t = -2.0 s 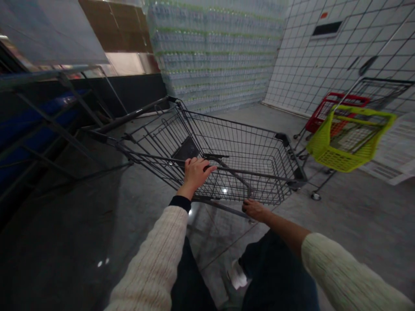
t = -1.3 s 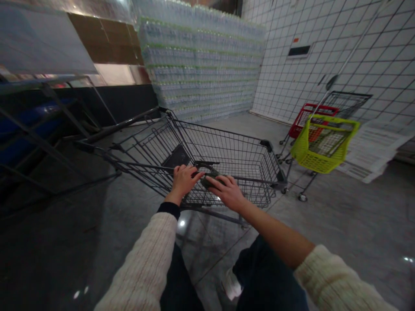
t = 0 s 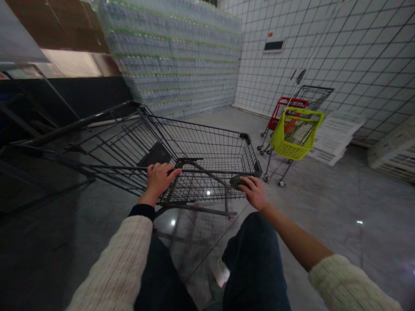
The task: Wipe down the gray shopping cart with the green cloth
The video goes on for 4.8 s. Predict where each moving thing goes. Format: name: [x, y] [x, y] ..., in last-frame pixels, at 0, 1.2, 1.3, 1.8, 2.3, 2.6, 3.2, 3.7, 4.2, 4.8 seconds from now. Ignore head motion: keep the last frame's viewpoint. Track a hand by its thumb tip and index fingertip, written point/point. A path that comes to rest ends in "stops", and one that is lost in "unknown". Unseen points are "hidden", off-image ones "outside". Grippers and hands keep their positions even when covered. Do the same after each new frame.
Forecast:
gray shopping cart: [170, 155] [170, 162] [169, 162] [168, 161] [167, 161] [167, 161] [162, 163] [166, 162] [163, 162] [170, 165]
green cloth: [237, 181] [190, 191] [200, 198] [211, 206] [226, 202] [191, 184] [239, 185] [191, 189] [236, 191] [200, 198]
left hand: [179, 170]/[174, 173] [181, 170]/[175, 174] [181, 171]/[174, 175] [181, 170]/[176, 175] [181, 170]/[175, 175] [181, 171]/[176, 174] [180, 170]/[176, 174] [182, 171]/[177, 174] [181, 171]/[176, 175] [196, 203]/[190, 187]
right hand: [244, 191]/[236, 189] [195, 199]/[191, 199] [204, 204]/[202, 205] [215, 211]/[210, 211] [225, 208]/[222, 209] [198, 194]/[189, 193] [246, 192]/[236, 187] [195, 196]/[189, 194] [242, 199]/[233, 197] [207, 210]/[201, 202]

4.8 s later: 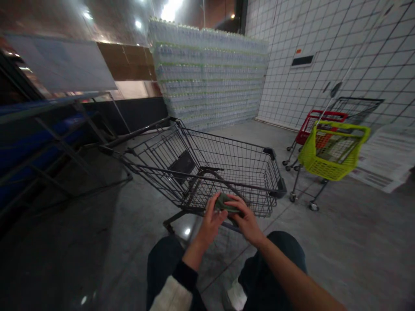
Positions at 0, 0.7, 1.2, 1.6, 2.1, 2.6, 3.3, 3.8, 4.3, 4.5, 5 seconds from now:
gray shopping cart: [201, 170] [202, 168] [204, 169] [202, 172] [200, 176] [203, 169] [206, 165] stops
green cloth: [224, 204] [203, 181] [192, 185] [215, 203] [203, 198] [217, 193] [247, 193] [217, 189] [215, 189] [209, 192] [218, 197]
left hand: [221, 208]/[216, 192] [207, 185]/[203, 177] [201, 190]/[193, 183] [216, 204]/[214, 196] [205, 201]/[204, 193] [215, 199]/[222, 191] [245, 204]/[255, 203] [214, 195]/[224, 192] [210, 197]/[221, 198] [207, 198]/[217, 197] [214, 204]/[223, 205]
right hand: [231, 217]/[225, 208] [259, 186]/[268, 195] [254, 186]/[264, 200] unknown

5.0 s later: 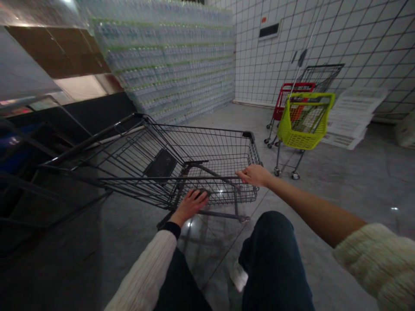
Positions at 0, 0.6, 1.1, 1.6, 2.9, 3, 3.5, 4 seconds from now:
green cloth: [202, 194] [228, 193] [186, 190] [200, 192] [236, 192] [233, 199] [194, 195] [213, 202]
left hand: [199, 202]/[208, 201] [230, 203]/[233, 201] [185, 197]/[189, 190] [199, 199]/[202, 190] [234, 198]/[242, 195] [231, 204]/[239, 201] [199, 203]/[195, 196] [212, 212]/[213, 202]

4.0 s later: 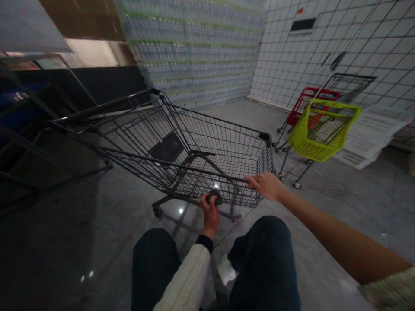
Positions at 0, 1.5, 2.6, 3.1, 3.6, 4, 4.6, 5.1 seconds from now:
green cloth: [215, 197] [231, 209] [201, 199] [211, 200] [230, 200] [235, 205] [221, 218] [226, 190]
left hand: [211, 206]/[215, 198] [232, 214]/[236, 214] [204, 200]/[201, 194] [214, 204]/[211, 197] [228, 207]/[226, 199] [234, 208]/[230, 201] [221, 216]/[215, 208] [213, 169]/[215, 168]
right hand: [245, 177]/[251, 190] [245, 178]/[251, 188] [246, 178]/[252, 190] [244, 180]/[250, 190] [239, 180]/[246, 190] [230, 180]/[233, 189] [241, 218]/[236, 205] [238, 204]/[225, 190]

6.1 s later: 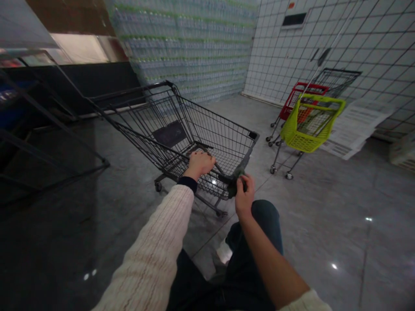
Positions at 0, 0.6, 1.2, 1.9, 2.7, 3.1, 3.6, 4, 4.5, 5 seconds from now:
green cloth: [237, 182] [227, 193] [225, 194] [224, 192] [233, 186] [231, 188] [224, 196] [219, 203] [219, 201] [216, 205]
right hand: [239, 182]/[237, 178] [229, 199]/[219, 196] [226, 202]/[217, 198] [224, 198]/[215, 197] [235, 194]/[234, 186] [234, 196]/[233, 189] [226, 203]/[218, 196] [222, 207]/[214, 201] [223, 209]/[213, 203] [211, 208]/[205, 211]

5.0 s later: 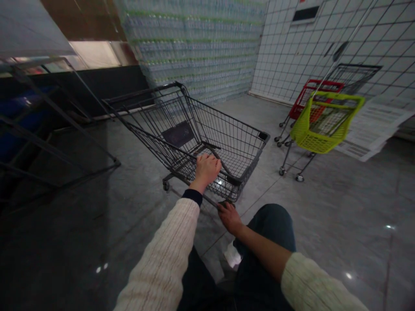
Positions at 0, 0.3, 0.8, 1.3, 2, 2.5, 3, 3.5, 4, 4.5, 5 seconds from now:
green cloth: [224, 206] [226, 202] [233, 206] [243, 198] [237, 202] [213, 194] [223, 207] [238, 203] [230, 209] [226, 178] [237, 163]
left hand: [219, 160]/[217, 165] [219, 160]/[217, 165] [218, 159]/[217, 166] [218, 159]/[216, 165] [218, 159]/[216, 164] [219, 160]/[216, 165] [220, 160]/[218, 165] [220, 159]/[218, 165] [213, 160]/[212, 166] [217, 169]/[220, 170] [217, 177]/[223, 175]
right hand: [219, 209]/[213, 211] [226, 208]/[219, 207] [239, 213]/[229, 205] [245, 201]/[241, 195] [240, 207]/[233, 198] [213, 206]/[208, 205] [220, 212]/[219, 214] [241, 208]/[236, 200] [238, 208]/[235, 202] [237, 185]/[225, 173] [243, 169]/[233, 161]

